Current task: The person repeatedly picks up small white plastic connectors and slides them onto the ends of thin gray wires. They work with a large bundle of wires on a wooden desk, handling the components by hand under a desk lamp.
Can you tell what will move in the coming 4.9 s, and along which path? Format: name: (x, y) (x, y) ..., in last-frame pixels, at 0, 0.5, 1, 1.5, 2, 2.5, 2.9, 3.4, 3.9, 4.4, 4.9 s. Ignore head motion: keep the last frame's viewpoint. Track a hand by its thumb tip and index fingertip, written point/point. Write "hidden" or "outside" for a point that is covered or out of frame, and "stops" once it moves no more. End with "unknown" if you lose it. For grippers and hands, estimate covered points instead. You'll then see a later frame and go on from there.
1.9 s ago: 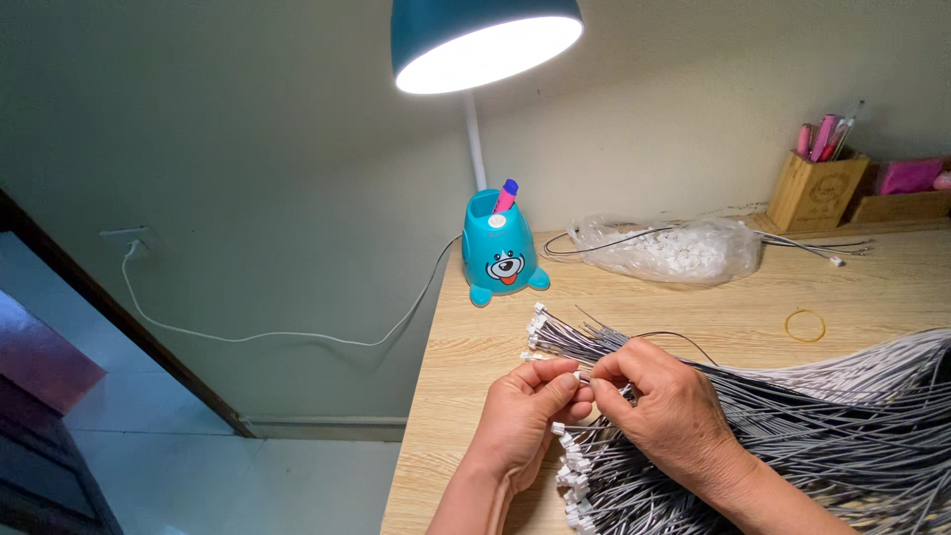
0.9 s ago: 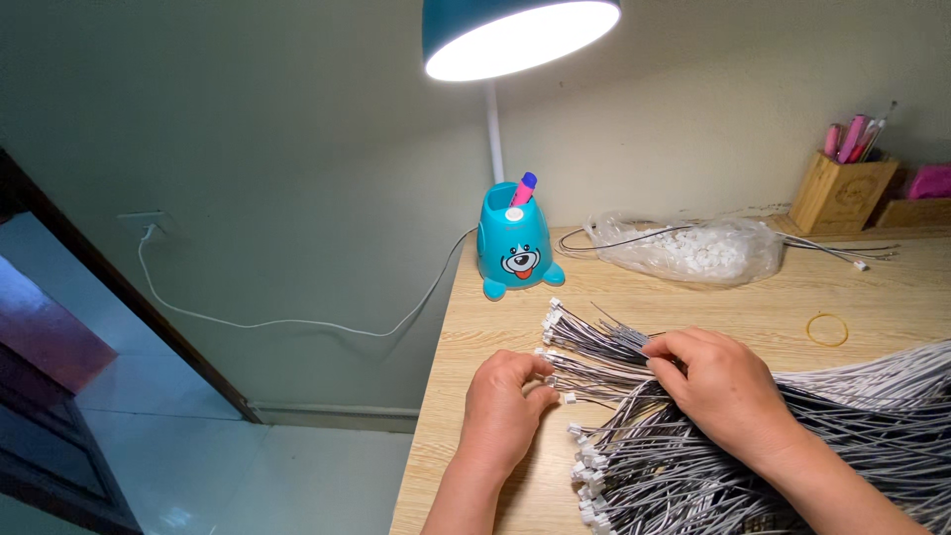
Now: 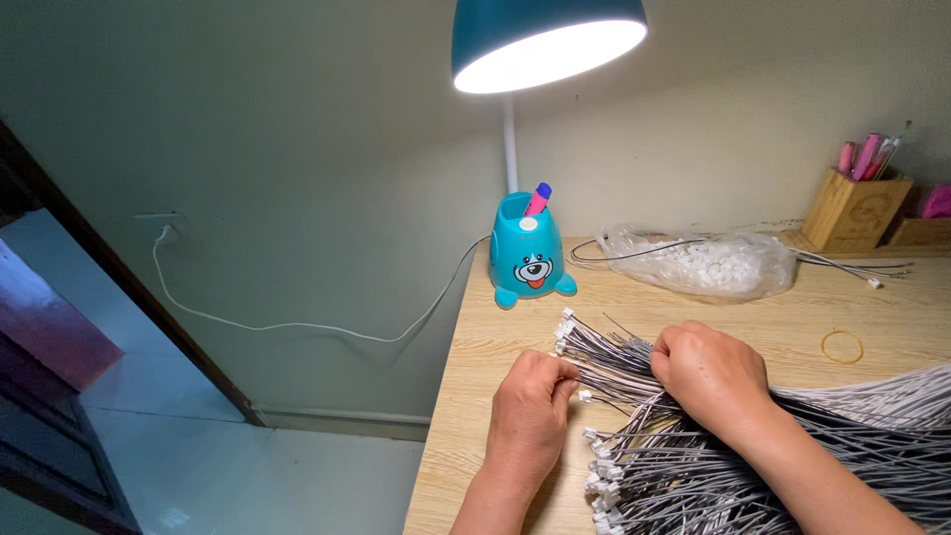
small white connector with wires: hidden (580, 377) (584, 378) (581, 377) (583, 379) (583, 379) (582, 380) (584, 382) (592, 385) (597, 391) (573, 421)
thin gray wire: hidden (653, 345) (621, 386) (618, 386) (622, 386) (620, 385) (619, 386) (622, 387) (612, 392) (610, 395) hidden
left hand: (571, 380)/(575, 377) (581, 379)/(584, 370) (581, 377)/(586, 369) (575, 374)/(581, 369) (578, 374)/(584, 370) (578, 375)/(584, 370) (577, 376)/(584, 371) (580, 378)/(584, 373) (587, 383)/(591, 377) (594, 390)/(598, 384) (555, 386)/(558, 376)
right hand: (665, 354)/(666, 367) (660, 344)/(661, 358) (624, 390)/(625, 394) (622, 390)/(619, 396) (629, 390)/(630, 399) (626, 391)/(628, 398) (626, 393)/(628, 399) (631, 391)/(631, 400) (621, 395)/(620, 405) (620, 401)/(624, 409) (622, 411)/(613, 403)

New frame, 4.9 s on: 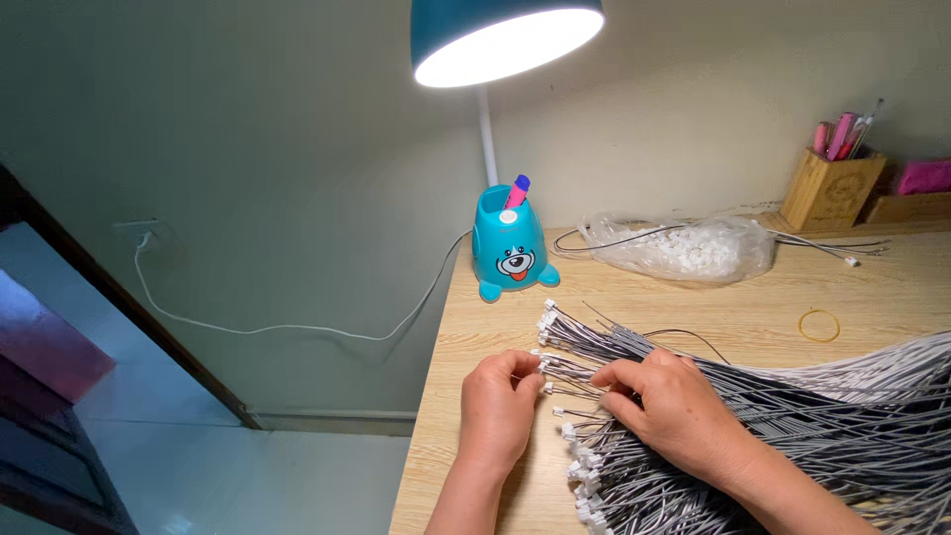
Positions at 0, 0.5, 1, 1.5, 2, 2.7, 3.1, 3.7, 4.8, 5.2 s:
small white connector with wires: (557, 410) (558, 406) (561, 432) stops
thin gray wire: hidden hidden hidden hidden hidden hidden (629, 335) (604, 379) (600, 385) (597, 391)
left hand: (539, 377)/(542, 367) (537, 376)/(546, 372) (544, 377)/(547, 371) (551, 402)/(546, 384) (558, 385)/(560, 382) (568, 374)/(564, 366) (568, 382)/(563, 376) stops
right hand: (604, 399)/(596, 391) (644, 352)/(635, 347) (593, 420)/(600, 417) (604, 401)/(606, 398) (643, 336)/(647, 333) (628, 340)/(641, 357) (639, 339)/(637, 355) (607, 383)/(611, 388) (611, 386)/(613, 395) (614, 398)/(612, 405)

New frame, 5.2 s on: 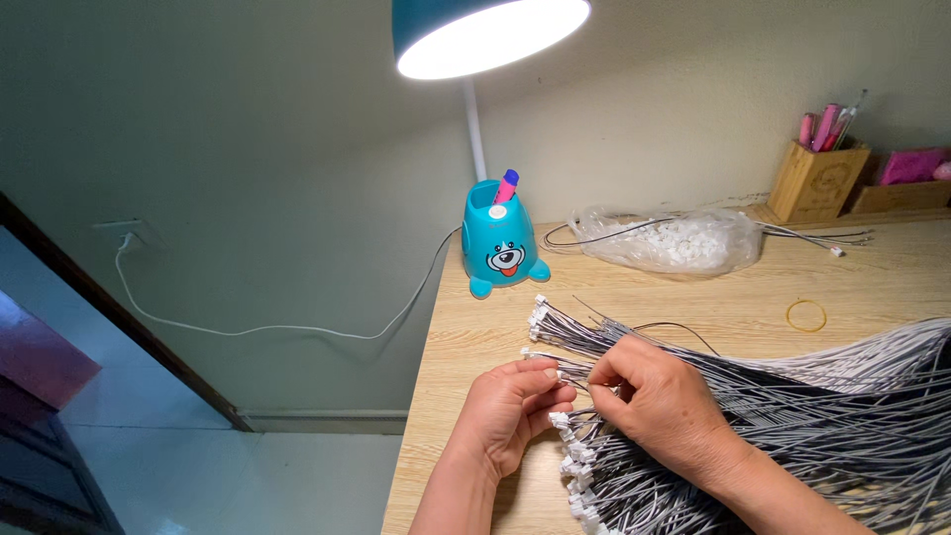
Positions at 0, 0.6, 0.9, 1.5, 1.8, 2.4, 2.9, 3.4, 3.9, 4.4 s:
small white connector with wires: (560, 374) (565, 378) (571, 380) (575, 384) (572, 386) (562, 405) (554, 408) stops
thin gray wire: hidden hidden hidden hidden hidden hidden hidden hidden (628, 327) (589, 361)
left hand: (557, 377)/(554, 365) (563, 381)/(560, 370) (566, 382)/(563, 373) (573, 387)/(568, 377) (567, 387)/(560, 371) (514, 369)/(520, 357) (533, 379)/(537, 371) (533, 367)/(545, 364) (544, 362)/(554, 359) (547, 363)/(553, 360)
right hand: (605, 390)/(604, 397) (594, 385)/(595, 396) (590, 389)/(594, 396) (590, 392)/(591, 401) (587, 396)/(582, 401) (586, 407)/(588, 418) (617, 355)/(608, 352) (626, 348)/(627, 353) (634, 329)/(640, 338) (593, 366)/(595, 374)

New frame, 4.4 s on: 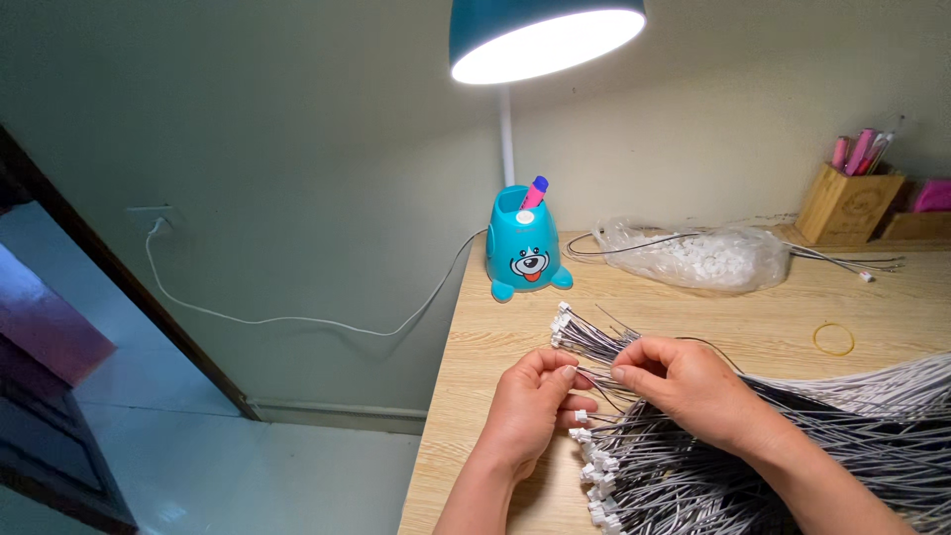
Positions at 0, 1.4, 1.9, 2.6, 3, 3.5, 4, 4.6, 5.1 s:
small white connector with wires: (575, 370) (579, 374) (586, 380) (572, 404) (569, 420) stops
thin gray wire: (612, 369) (597, 379) (593, 386) hidden hidden hidden hidden hidden hidden
thin gray wire: hidden hidden hidden hidden hidden hidden (628, 330) (619, 365) (610, 374)
left hand: (570, 368)/(576, 366) (574, 374)/(578, 380) (581, 378)/(582, 383) (547, 381)/(547, 369) (550, 378)/(549, 365) (554, 379)/(558, 368) (554, 378)/(555, 373) (565, 371)/(568, 361) (569, 375)/(576, 366)
right hand: (617, 374)/(617, 383) (605, 386)/(607, 393) (598, 392)/(602, 401) (597, 406)/(594, 415) (593, 414)/(599, 401) (648, 322)/(643, 334) (640, 328)/(656, 344) (629, 369)/(620, 370) (613, 381)/(608, 378)

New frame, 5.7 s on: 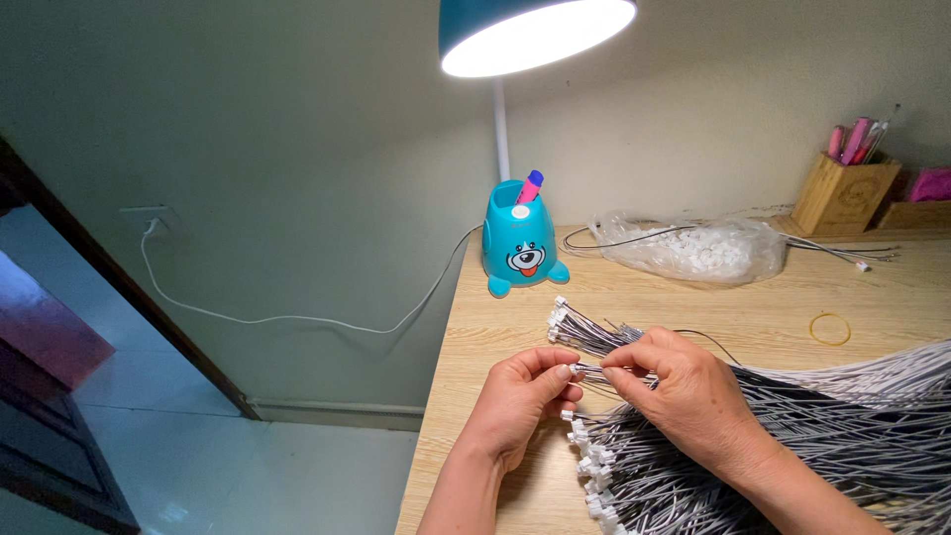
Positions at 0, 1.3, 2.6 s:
right hand: (612, 371)/(609, 372) (616, 374)/(611, 378) (606, 383)/(607, 392)

